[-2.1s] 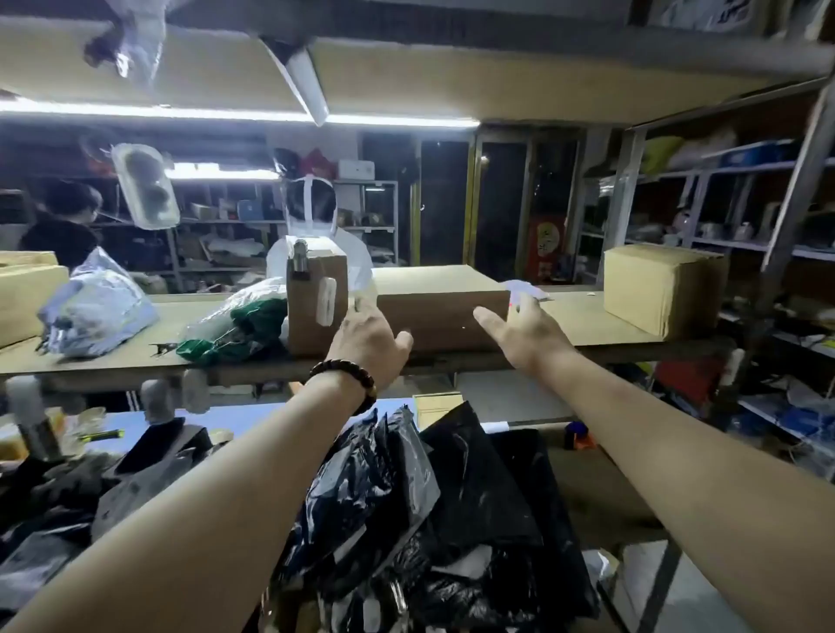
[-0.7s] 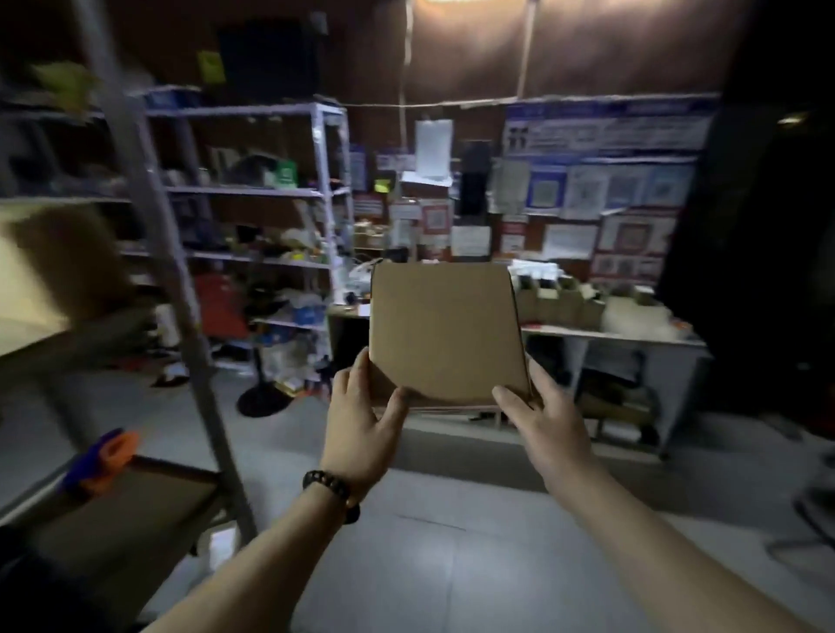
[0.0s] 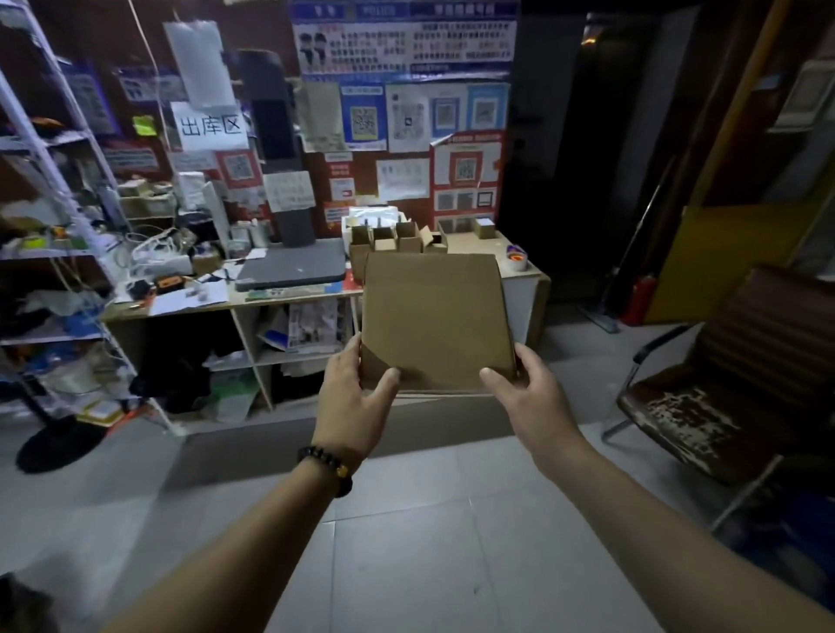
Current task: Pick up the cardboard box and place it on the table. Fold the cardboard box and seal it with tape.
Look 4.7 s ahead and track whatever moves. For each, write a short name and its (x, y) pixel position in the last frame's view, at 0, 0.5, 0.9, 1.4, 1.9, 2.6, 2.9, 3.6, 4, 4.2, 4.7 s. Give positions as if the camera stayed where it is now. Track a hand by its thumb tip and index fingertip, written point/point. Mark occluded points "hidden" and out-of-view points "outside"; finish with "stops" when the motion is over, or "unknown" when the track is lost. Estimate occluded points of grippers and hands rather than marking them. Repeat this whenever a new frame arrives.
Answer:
flat brown cardboard box: (436, 322) (454, 258) (475, 225) (492, 201) (484, 200) (475, 238) (475, 238) (481, 237) (483, 231) stops
left hand: (393, 367)/(362, 328) (430, 281)/(413, 264) (457, 242)/(446, 229) (479, 213)/(465, 206) (473, 209)/(464, 204) (468, 244)/(457, 244) (467, 242)/(458, 240) (469, 245)/(458, 238) (474, 225)/(466, 226) (472, 227)/(462, 232) (482, 225)/(468, 231)
right hand: (484, 366)/(497, 345) (481, 279)/(495, 267) (496, 243)/(507, 236) (510, 213)/(516, 206) (498, 209)/(505, 205) (489, 245)/(492, 243) (488, 238)/(489, 241) (494, 241)/(496, 236) (499, 236)/(500, 238) (498, 232)/(499, 235) (491, 219)/(501, 223)

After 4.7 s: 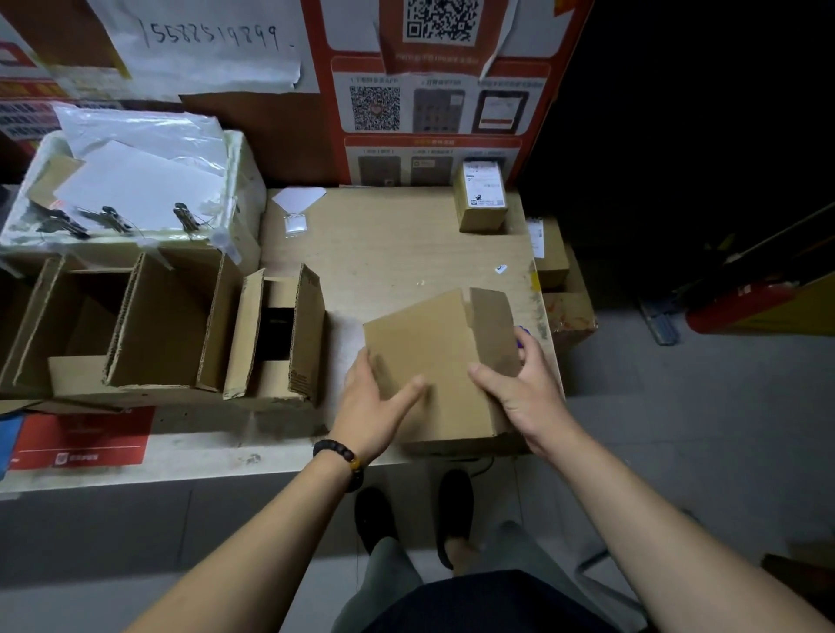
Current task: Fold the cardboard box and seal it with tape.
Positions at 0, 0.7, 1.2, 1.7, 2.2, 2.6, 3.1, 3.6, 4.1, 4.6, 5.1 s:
flat brown cardboard box: (440, 367) (417, 360) (401, 359) (412, 359) (412, 363) (415, 364) (411, 371) (408, 371) (412, 377) (408, 357) (408, 358)
left hand: (426, 373)/(383, 344) (431, 361)/(389, 346) (408, 351)/(377, 332) (396, 348)/(386, 324) (395, 354)/(386, 329) (391, 353)/(387, 335) (423, 325)/(415, 308) (421, 317)/(418, 305) (409, 358)/(379, 344) (401, 337)/(384, 324) (401, 337)/(380, 320)
right hand: (462, 362)/(507, 326) (436, 354)/(453, 321) (433, 351)/(438, 363) (441, 349)/(449, 366) (436, 320)/(450, 348) (438, 347)/(452, 364) (433, 346)/(446, 358) (432, 347)/(446, 366) (440, 368)/(454, 387) (436, 352)/(453, 373) (519, 379)/(530, 350)

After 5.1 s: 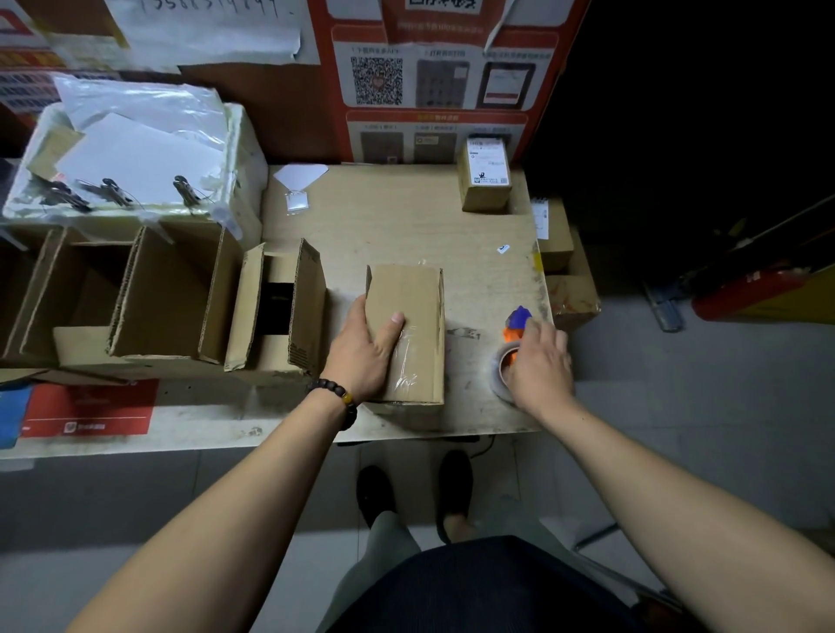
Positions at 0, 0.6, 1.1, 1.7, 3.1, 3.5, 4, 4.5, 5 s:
blue and orange tape dispenser: (519, 356) (519, 371) (550, 352) (528, 347) (511, 388) stops
left hand: (399, 313)/(379, 297) (399, 317)/(373, 308) (462, 314)/(471, 338) (424, 325)/(430, 338) (429, 327)/(433, 341) (428, 294)/(420, 304) (432, 298)/(421, 313) (425, 301)/(418, 310) (428, 307)/(412, 302)
right hand: (517, 358)/(529, 330) (527, 372)/(544, 351) (537, 384)/(525, 309) (545, 356)/(517, 301) (454, 352)/(457, 350) (456, 310)/(457, 322) (452, 306)/(453, 317) (451, 304)/(453, 317) (446, 310)/(446, 322)

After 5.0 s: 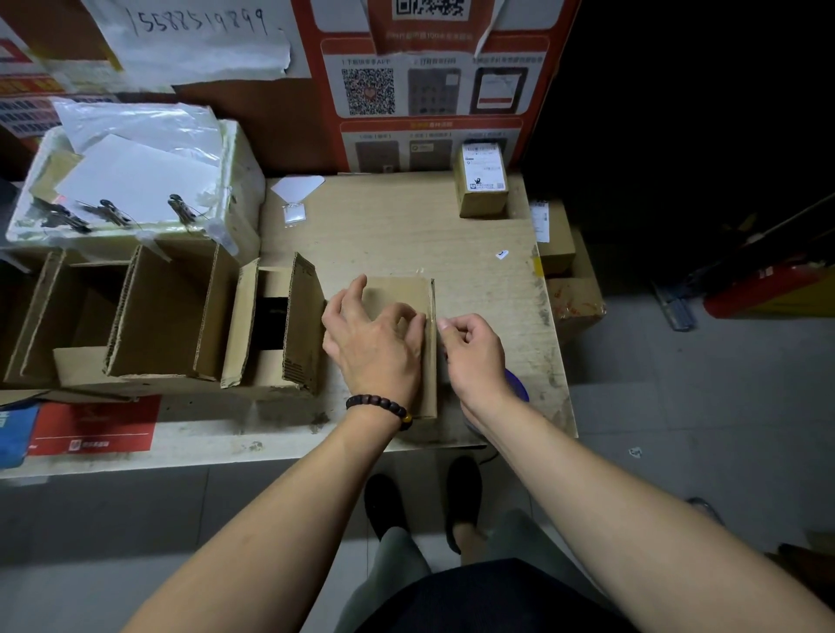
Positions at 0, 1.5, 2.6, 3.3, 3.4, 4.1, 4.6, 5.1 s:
blue and orange tape dispenser: (504, 395) (480, 390) (503, 346) (505, 351) (517, 379) (489, 395) stops
left hand: (421, 318)/(405, 313) (420, 327)/(379, 313) (441, 323)/(444, 341) (454, 311)/(444, 329) (433, 296)/(430, 315) (422, 324)/(421, 344) (425, 335)/(404, 352) (416, 345)/(401, 356)
right hand: (440, 320)/(441, 332) (487, 381)/(495, 351) (524, 360)/(500, 297) (530, 359)/(503, 310) (532, 374)/(509, 324) (456, 328)/(435, 340) (451, 355)/(448, 373) (444, 357)/(445, 376)

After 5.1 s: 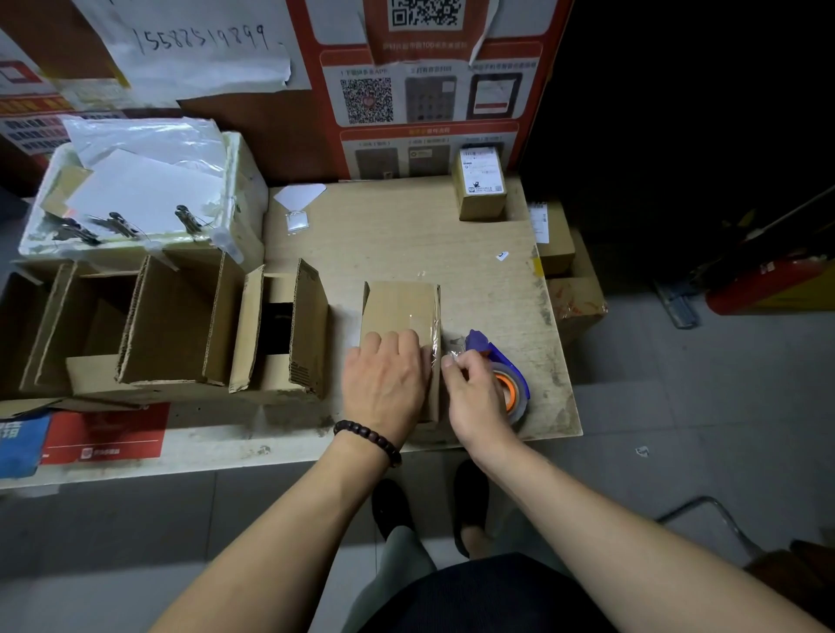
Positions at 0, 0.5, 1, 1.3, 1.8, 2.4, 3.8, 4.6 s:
flat brown cardboard box: (401, 347) (403, 345) (400, 342) (398, 325) (398, 320) (398, 320) (398, 320) (401, 327)
blue and orange tape dispenser: (500, 382) (500, 382) (500, 382) (477, 375) (497, 365) (501, 342) (493, 401) (493, 401)
left hand: (419, 346)/(405, 357) (438, 346)/(368, 328) (422, 348)/(382, 328) (414, 327)/(379, 317) (421, 319)/(403, 301) (444, 322)/(446, 338) (421, 326)/(415, 345) (413, 343)/(365, 327)
right hand: (447, 356)/(449, 375) (437, 376)/(441, 347) (433, 369)/(423, 352) (471, 356)/(476, 334) (502, 372)/(507, 331) (535, 360)/(505, 300) (443, 348)/(452, 353) (438, 352)/(442, 339)

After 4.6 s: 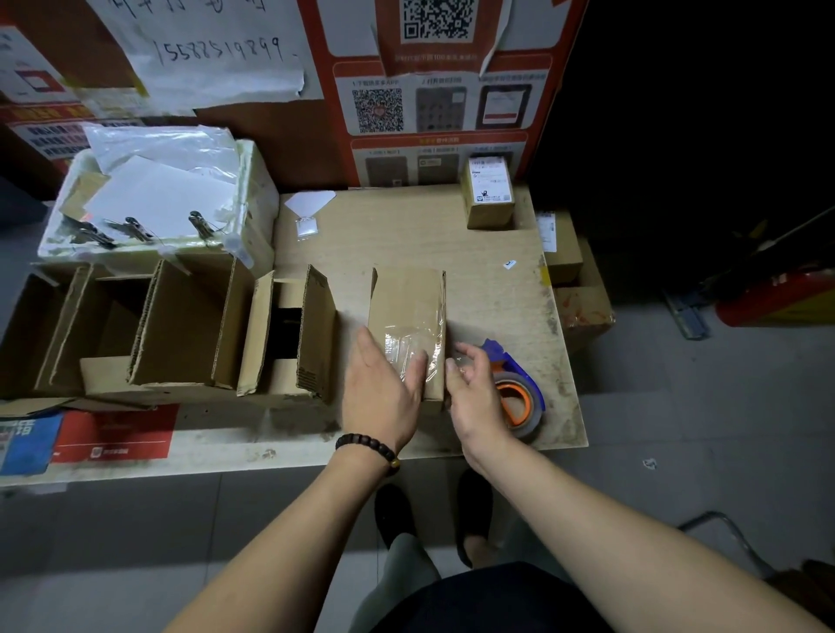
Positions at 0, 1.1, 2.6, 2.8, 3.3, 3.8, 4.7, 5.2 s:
flat brown cardboard box: (407, 334) (431, 309) (413, 352) (425, 362) (400, 359) stops
left hand: (419, 350)/(372, 333) (401, 340)/(383, 323) (408, 360)/(395, 345) (407, 366)/(397, 350) (403, 362)/(372, 331) (405, 344)/(374, 328) (405, 342)/(371, 332) (408, 348)/(372, 342)
right hand: (443, 359)/(447, 347) (486, 327)/(490, 329) (442, 354)/(456, 321) (423, 368)/(441, 294) (419, 369)/(443, 329) (425, 329)/(445, 311) (416, 344)/(433, 374) (424, 368)/(440, 394)

